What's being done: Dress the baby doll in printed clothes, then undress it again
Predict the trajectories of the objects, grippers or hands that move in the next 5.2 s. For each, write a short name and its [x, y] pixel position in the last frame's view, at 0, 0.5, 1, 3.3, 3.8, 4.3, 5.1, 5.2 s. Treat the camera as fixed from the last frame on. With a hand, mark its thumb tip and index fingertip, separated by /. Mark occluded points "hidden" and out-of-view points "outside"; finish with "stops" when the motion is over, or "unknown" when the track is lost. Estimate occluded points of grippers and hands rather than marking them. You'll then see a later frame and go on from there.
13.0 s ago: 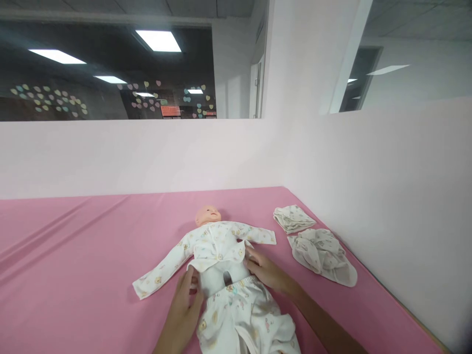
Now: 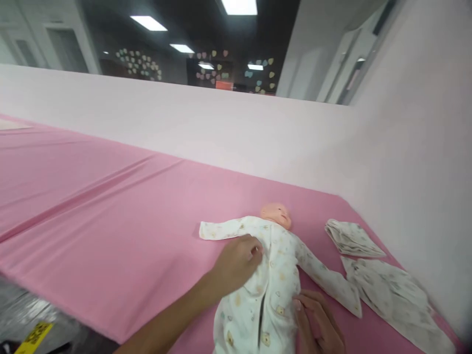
white printed baby shirt: [268, 261] [271, 266] [273, 265] [283, 264] [283, 262] [281, 262] stops
left hand: [259, 248]/[262, 257] [279, 228]/[276, 232] [280, 230]/[271, 223] [279, 251]/[279, 255] [277, 244]/[277, 243] [273, 242]/[272, 246] [270, 239]/[268, 243] [268, 238]/[268, 243]

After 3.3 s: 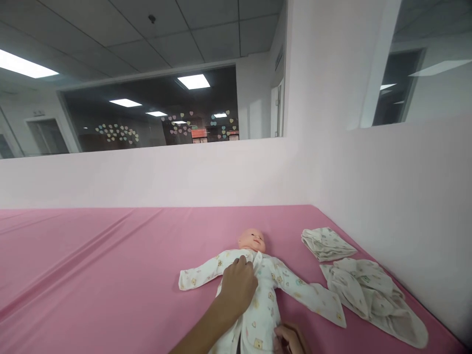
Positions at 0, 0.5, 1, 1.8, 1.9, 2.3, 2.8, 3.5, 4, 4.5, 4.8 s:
left hand: [249, 276]/[251, 280] [247, 269]/[248, 269] [244, 268]/[243, 272] [241, 266]/[240, 270] [240, 266]/[240, 271] [253, 280]/[252, 284] [241, 297]/[237, 302] [237, 288]/[239, 297] [232, 291]/[240, 299] [237, 297]/[249, 292] [243, 298]/[254, 297]

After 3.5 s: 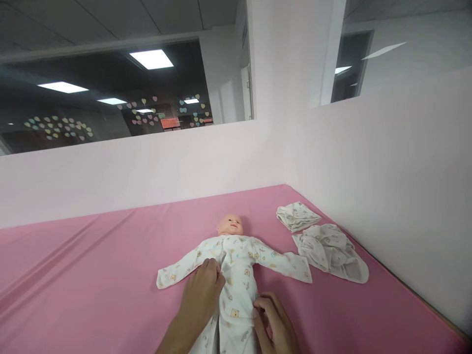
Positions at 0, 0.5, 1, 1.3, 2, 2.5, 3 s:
white printed baby shirt: [230, 270] [232, 269] [234, 268] [236, 268] [225, 268] [226, 265] [256, 266]
left hand: [215, 273]/[217, 281] [211, 277]/[220, 282] [216, 281]/[229, 274] [222, 281]/[233, 277] [221, 273]/[224, 272] [219, 274]/[218, 284] [176, 257]/[182, 261]
right hand: [256, 310]/[252, 311] [256, 309]/[253, 312] [256, 310]/[252, 311] [250, 285]/[246, 286] [233, 267]/[236, 275] [229, 264]/[235, 272] [277, 245]/[281, 253]

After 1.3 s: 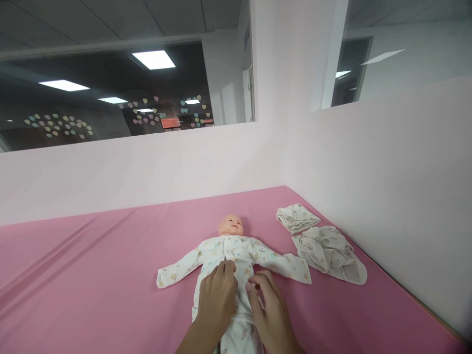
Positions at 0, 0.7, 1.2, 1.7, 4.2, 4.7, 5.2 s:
white printed baby shirt: [236, 267] [225, 268] [226, 265] [256, 267] [265, 276] [274, 276] [277, 274]
left hand: [222, 281]/[233, 277] [221, 272]/[224, 272] [219, 273]/[218, 284] [176, 257]/[182, 261] [185, 278]/[188, 278] [253, 258]/[260, 254] [254, 263]/[261, 252]
right hand: [250, 284]/[246, 286] [233, 267]/[236, 275] [229, 264]/[235, 271] [276, 245]/[281, 253] [243, 244]/[240, 238] [302, 259]/[296, 254] [308, 244]/[311, 244]

